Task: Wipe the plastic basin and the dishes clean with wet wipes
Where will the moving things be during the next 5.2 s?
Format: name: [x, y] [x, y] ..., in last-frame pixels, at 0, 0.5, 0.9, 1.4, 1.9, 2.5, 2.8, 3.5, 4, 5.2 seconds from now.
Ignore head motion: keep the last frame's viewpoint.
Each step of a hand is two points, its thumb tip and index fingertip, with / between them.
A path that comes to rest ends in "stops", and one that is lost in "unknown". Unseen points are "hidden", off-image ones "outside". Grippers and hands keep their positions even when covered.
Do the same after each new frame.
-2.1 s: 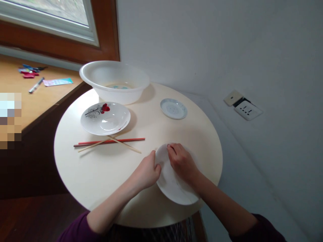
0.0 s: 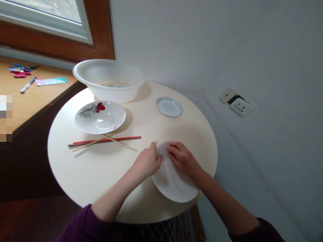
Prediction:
large plain white dish: [175, 172] [169, 170] [168, 171] [160, 182] [151, 185] [153, 185] [154, 186] [150, 184] [149, 187] hidden
small white wet wipe: [180, 154] [182, 160] [185, 164] [175, 178] [165, 171] hidden hidden hidden [172, 170] hidden
left hand: [157, 156]/[157, 153] [158, 147]/[157, 136] [163, 189]/[153, 182] [161, 193]/[142, 174] [139, 158]/[132, 158] [140, 157]/[134, 158] [142, 160]/[136, 160] [135, 159]/[128, 161] [131, 161]/[131, 156] unknown
right hand: [171, 152]/[165, 151] [182, 158]/[175, 156] [183, 162]/[178, 158] [168, 176]/[164, 172] [166, 172]/[159, 175] [161, 171]/[159, 176] [160, 170]/[159, 176] [164, 170]/[161, 177] [166, 165]/[162, 166] unknown

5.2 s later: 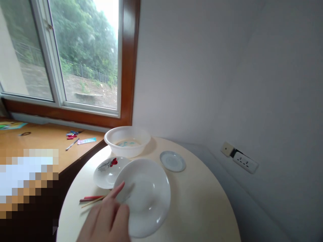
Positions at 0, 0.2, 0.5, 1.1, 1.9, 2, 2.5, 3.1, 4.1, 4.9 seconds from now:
large plain white dish: hidden hidden hidden [147, 194] [155, 178] [154, 178] [154, 180] [151, 182] [151, 186] [150, 187]
small white wet wipe: hidden hidden hidden [171, 174] [173, 159] [172, 159] [171, 161] [170, 167] [164, 167] [164, 170]

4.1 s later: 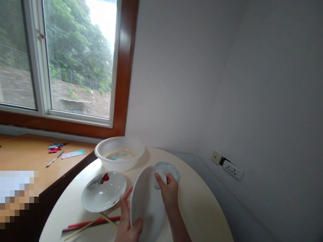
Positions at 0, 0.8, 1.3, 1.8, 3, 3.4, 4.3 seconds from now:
large plain white dish: [148, 204] [147, 206] [147, 208] [146, 211] [142, 216] [142, 225] [160, 228]
small white wet wipe: [160, 182] [161, 185] [159, 186] [159, 190] [156, 195] [157, 210] [172, 226]
left hand: [141, 214]/[132, 189] [137, 218]/[131, 191] [136, 220]/[131, 193] [133, 223]/[130, 195] [129, 234]/[128, 193] [127, 225]/[131, 197] [153, 214]/[162, 196]
right hand: [157, 173]/[161, 180] [157, 177]/[160, 180] [157, 178]/[161, 185] [155, 180]/[159, 184] [151, 187]/[158, 186] [153, 200]/[154, 207] [173, 237]/[163, 230]

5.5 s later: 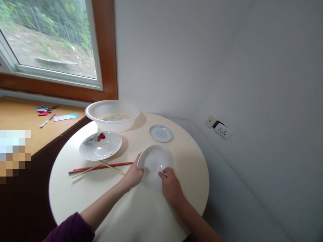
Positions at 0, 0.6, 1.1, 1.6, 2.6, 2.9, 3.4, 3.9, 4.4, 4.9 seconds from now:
large plain white dish: [155, 167] [159, 177] [163, 181] [164, 186] [164, 186] [163, 188] [161, 186] [161, 185] [161, 181] [162, 183]
small white wet wipe: [164, 174] [165, 178] [159, 175] [161, 183] [164, 171] [156, 167] [155, 172] [155, 167] [162, 167] [161, 167]
left hand: [143, 172]/[148, 151] [150, 163]/[149, 165] [148, 167]/[149, 163] [149, 169]/[150, 164] [152, 162]/[152, 165] [152, 163]/[151, 165] [152, 162]/[150, 164] [152, 161]/[150, 163] [150, 158]/[150, 164] [150, 159]/[148, 164]
right hand: [164, 177]/[157, 174] [167, 182]/[159, 182] [158, 180]/[155, 182] [160, 183]/[157, 187] [162, 170]/[158, 174] [157, 176]/[153, 179] [156, 174]/[152, 179] [155, 171]/[152, 175] [161, 167]/[157, 167] [154, 169]/[151, 174]

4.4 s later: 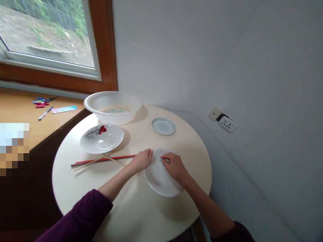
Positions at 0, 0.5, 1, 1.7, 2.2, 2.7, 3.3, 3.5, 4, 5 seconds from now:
small white wet wipe: [165, 160] [164, 160] [163, 161] [156, 161] [153, 165] [162, 164] [176, 187] [171, 168] hidden hidden
left hand: [152, 151]/[152, 157] [152, 152]/[150, 157] [153, 151]/[153, 158] [154, 152]/[152, 161] [154, 152]/[151, 161] [153, 153]/[150, 161] [153, 156]/[149, 165] [152, 161]/[151, 160] [146, 167]/[148, 154] [160, 192]/[153, 190]
right hand: [164, 160]/[159, 160] [157, 162]/[154, 167] [163, 161]/[160, 164] [154, 163]/[149, 165] [152, 163]/[148, 167] [160, 163]/[156, 164] [177, 187]/[171, 191] [171, 167]/[166, 170] [168, 180]/[167, 185] [168, 170]/[166, 175]

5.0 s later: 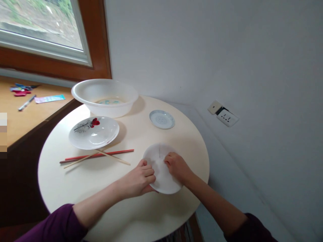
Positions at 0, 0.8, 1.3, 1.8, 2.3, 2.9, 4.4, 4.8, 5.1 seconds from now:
right hand: [166, 165]/[165, 170] [164, 165]/[162, 169] [162, 170]/[161, 174] [156, 167]/[156, 173] [155, 159]/[154, 164] [163, 172]/[163, 175] [162, 156]/[160, 161] [161, 154]/[158, 157] [165, 150]/[162, 154]

